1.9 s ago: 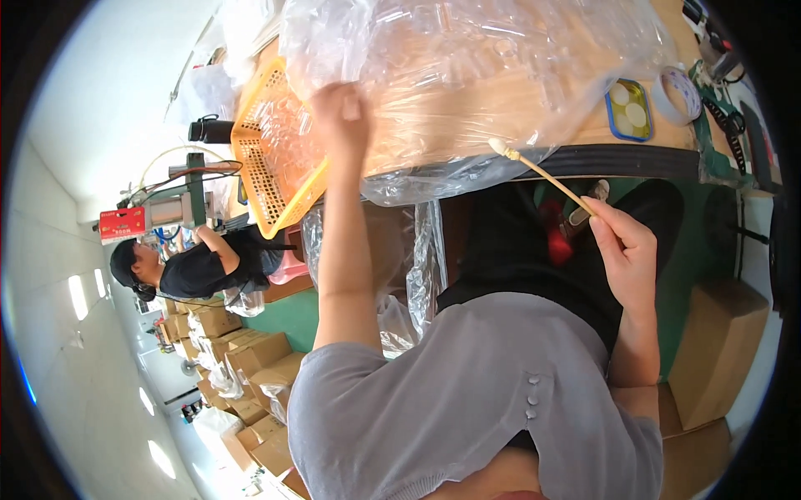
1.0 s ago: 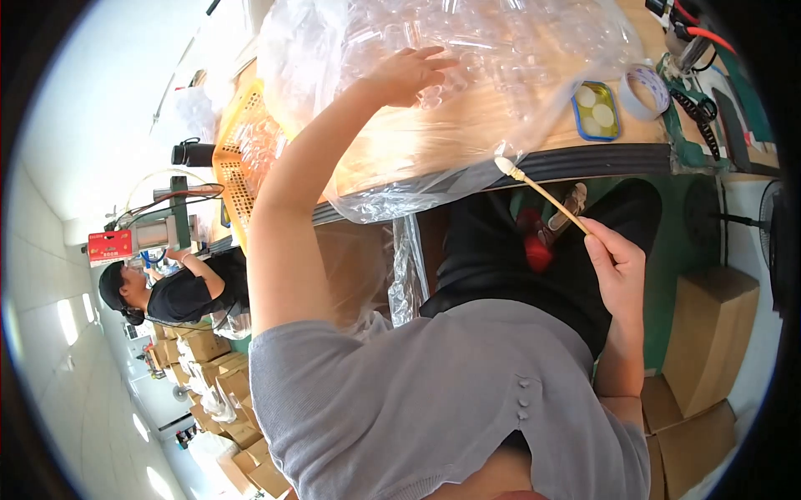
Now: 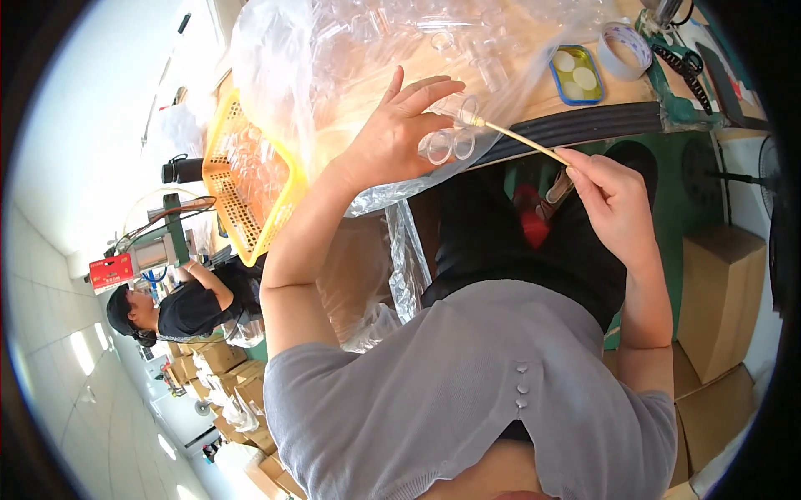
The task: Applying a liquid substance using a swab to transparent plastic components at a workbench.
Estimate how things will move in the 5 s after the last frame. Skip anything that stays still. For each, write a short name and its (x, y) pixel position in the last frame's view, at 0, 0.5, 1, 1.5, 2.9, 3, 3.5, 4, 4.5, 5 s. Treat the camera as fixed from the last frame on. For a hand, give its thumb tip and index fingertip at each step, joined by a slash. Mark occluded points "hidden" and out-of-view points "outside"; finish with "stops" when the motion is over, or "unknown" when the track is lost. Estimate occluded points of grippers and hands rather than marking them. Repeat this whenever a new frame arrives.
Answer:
wooden cotton swab: (516, 137) (509, 162) (500, 161) (488, 169) (531, 169) (532, 169) (525, 173) (535, 173) (543, 170) (549, 167)
bunch of clear plastic tubes: hidden hidden hidden hidden (370, 39) (367, 41) (389, 39) (391, 46) (377, 59) (403, 105)
left hand: (442, 155)/(450, 131) (439, 152)/(443, 125) (429, 152)/(437, 128) (261, 154)/(240, 144) (371, 42)/(377, 33) (364, 44)/(371, 36) (383, 42)/(398, 28) (389, 49)/(401, 43) (372, 55)/(381, 53) (396, 112)/(408, 105)
right hand: (578, 168)/(568, 148) (571, 193)/(560, 173) (561, 200)/(548, 178) (557, 197)/(545, 178) (583, 204)/(576, 186) (583, 205)/(575, 187) (578, 207)/(572, 189) (584, 209)/(577, 190) (591, 208)/(584, 190) (596, 208)/(589, 189)

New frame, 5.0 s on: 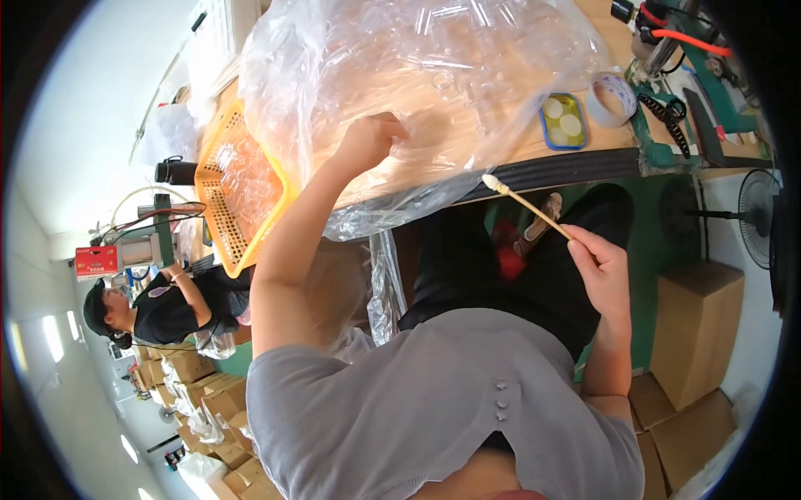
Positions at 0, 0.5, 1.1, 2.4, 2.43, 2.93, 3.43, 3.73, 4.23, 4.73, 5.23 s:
wooden cotton swab: (529, 206) (490, 201) (483, 212) (464, 221) (463, 220) (496, 214) (532, 223) (545, 213) (546, 213) (543, 215) (538, 214)
bunch of clear plastic tubes: (398, 137) (407, 183) (406, 196) (361, 184) (351, 182) (237, 157) hidden hidden hidden hidden hidden
bunch of clear plastic tubes: hidden hidden hidden hidden hidden hidden hidden (478, 124) (450, 111) (483, 95) (480, 110)
left hand: (391, 143)/(404, 138) (397, 189)/(402, 176) (397, 201)/(399, 189) (352, 198)/(342, 183) (339, 195)/(330, 181) (272, 163)/(268, 148) (447, 89)/(440, 70) (486, 134)/(478, 123) (451, 104)/(447, 101) (482, 103)/(478, 91) (486, 120)/(483, 114)
right hand: (571, 245)/(565, 228) (549, 232)/(539, 212) (550, 238)/(538, 218) (527, 247)/(515, 228) (525, 248)/(515, 228) (546, 248)/(539, 231) (571, 263)/(567, 246) (583, 252)/(578, 236) (583, 253)/(579, 235) (579, 254)/(575, 237) (575, 256)/(571, 241)

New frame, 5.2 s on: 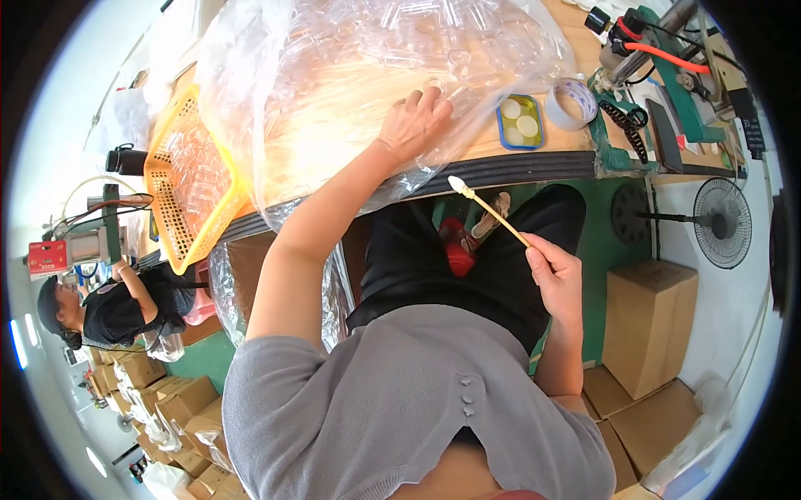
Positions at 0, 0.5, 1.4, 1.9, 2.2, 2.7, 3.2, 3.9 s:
wooden cotton swab: (491, 211) (491, 210) (457, 177) (454, 186) (445, 205) (447, 192) (416, 112) (433, 98)
large clear plastic bag of parts: (376, 69) (376, 69) (376, 69) (376, 69) (376, 69) (376, 69) (355, 63) (372, 50)
bunch of clear plastic tubes: (438, 106) (451, 97) (388, 150) (380, 156) (374, 155) (198, 172) hidden hidden
left hand: (443, 117)/(440, 110) (456, 101)/(472, 87) (361, 131)/(377, 147) (339, 137)/(358, 153) (338, 140)/(356, 155) (218, 152)/(224, 153) (281, 91)/(241, 73) (224, 70)/(214, 73)
right hand: (528, 254)/(524, 238) (529, 251)/(524, 234) (514, 213)/(506, 194) (509, 220)/(503, 201) (506, 240)/(497, 219) (506, 233)/(500, 214) (454, 157)/(456, 160) (445, 146)/(442, 151)

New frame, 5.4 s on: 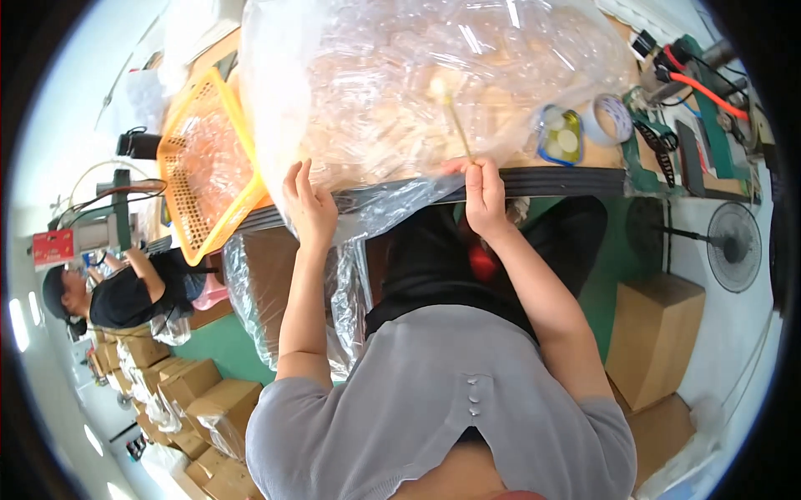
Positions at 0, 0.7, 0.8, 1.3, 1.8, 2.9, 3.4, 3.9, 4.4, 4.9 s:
wooden cotton swab: (456, 125) (599, 199) (552, 188) (459, 212) (484, 189) (498, 199) (510, 201) (496, 205) (428, 200) (427, 230)
large clear plastic bag of parts: (425, 87) (404, 121) stops
clear plastic tube: hidden (486, 141) (431, 139) (388, 170) (209, 189) hidden hidden hidden hidden hidden
bunch of clear plastic tubes: hidden hidden hidden hidden hidden hidden (369, 114) (339, 138) (353, 179) (353, 178)
left hand: (320, 188)/(312, 160) (508, 162)/(495, 120) (438, 154)/(439, 118) (370, 187)/(385, 141) (225, 176)/(193, 178) (343, 145)/(361, 130) (342, 144)/(366, 128) (353, 164)/(358, 128) (314, 208)/(338, 157) (321, 205)/(334, 153)
right hand: (463, 171)/(457, 169) (577, 248)/(565, 244) (558, 244)/(551, 236) (516, 244)/(511, 228) (530, 239)/(529, 221) (536, 250)/(534, 236) (543, 249)/(541, 232) (537, 251)/(533, 233) (494, 231)/(486, 213) (503, 257)/(493, 239)

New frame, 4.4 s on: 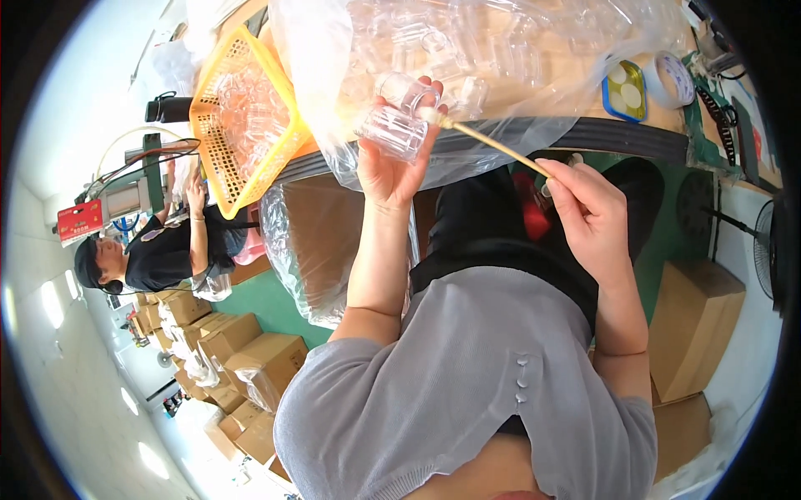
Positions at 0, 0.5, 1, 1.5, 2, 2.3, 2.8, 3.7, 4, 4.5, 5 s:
wooden cotton swab: (486, 140) (485, 172) (477, 168) (453, 180) (496, 156) (534, 154) (559, 152) (569, 159) (530, 146) (519, 153) (514, 168)
bunch of clear plastic tubes: (399, 115) (399, 112) (377, 113) (368, 127) (248, 134) hidden hidden hidden hidden hidden hidden
bunch of clear plastic tubes: hidden hidden hidden hidden hidden hidden (408, 85) (411, 90) (424, 110) (417, 124) (409, 123)
left hand: (355, 146)/(383, 93) (362, 141)/(377, 86) (335, 146)/(360, 88) (317, 169)/(339, 106) (308, 119)/(296, 102) (428, 105)/(432, 90) (410, 78)/(401, 77) (413, 84)/(422, 75) (408, 117)/(403, 106) (407, 134)/(403, 124) (394, 133)/(388, 125)
right hand: (558, 180)/(550, 159) (569, 209)/(560, 186) (549, 210)/(540, 189) (532, 207)/(520, 187) (566, 202)/(557, 184) (590, 210)/(584, 190) (605, 212)/(599, 193) (611, 217)/(606, 198) (588, 194)/(582, 175) (585, 199)/(576, 177) (585, 205)/(576, 187)

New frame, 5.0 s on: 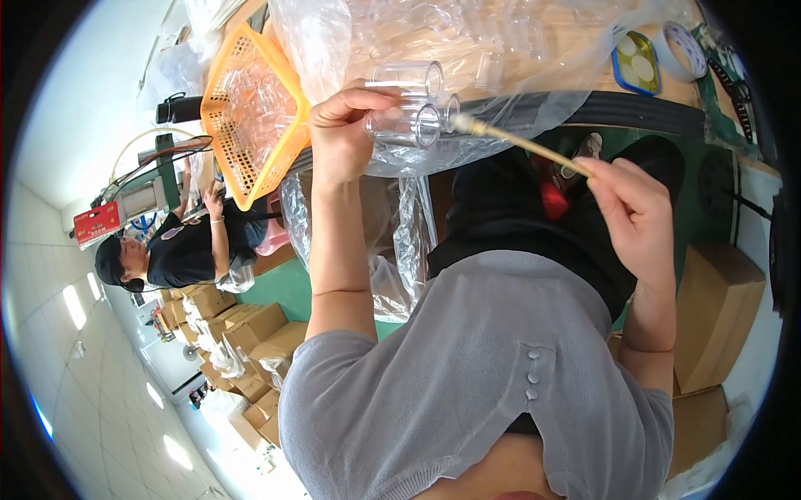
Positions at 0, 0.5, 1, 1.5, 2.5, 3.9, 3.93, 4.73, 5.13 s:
wooden cotton swab: (521, 144) (535, 131) (564, 137) (580, 143) (594, 147) (661, 82) (661, 77) (662, 94) (671, 101)
bunch of clear plastic tubes: (411, 104) (232, 104) hidden hidden hidden hidden hidden hidden hidden
bunch of clear plastic tubes: hidden hidden (489, 70) (515, 32) (485, 29) (500, 68) (497, 67) (474, 61) (483, 73)
left hand: (397, 115)/(388, 107) (243, 118)/(243, 107) (477, 84)/(481, 60) (507, 37)/(498, 31) (485, 30)/(477, 27) (484, 63)/(458, 55) (480, 62)/(455, 54) (469, 63)/(468, 50) (462, 83)/(479, 76)
right hand: (598, 181)/(587, 161) (603, 174)/(593, 155) (623, 193)/(614, 174) (629, 199)/(623, 182) (637, 202)/(632, 183) (690, 128)/(689, 116) (693, 129)/(692, 117) (695, 138)/(692, 121) (703, 146)/(701, 131)

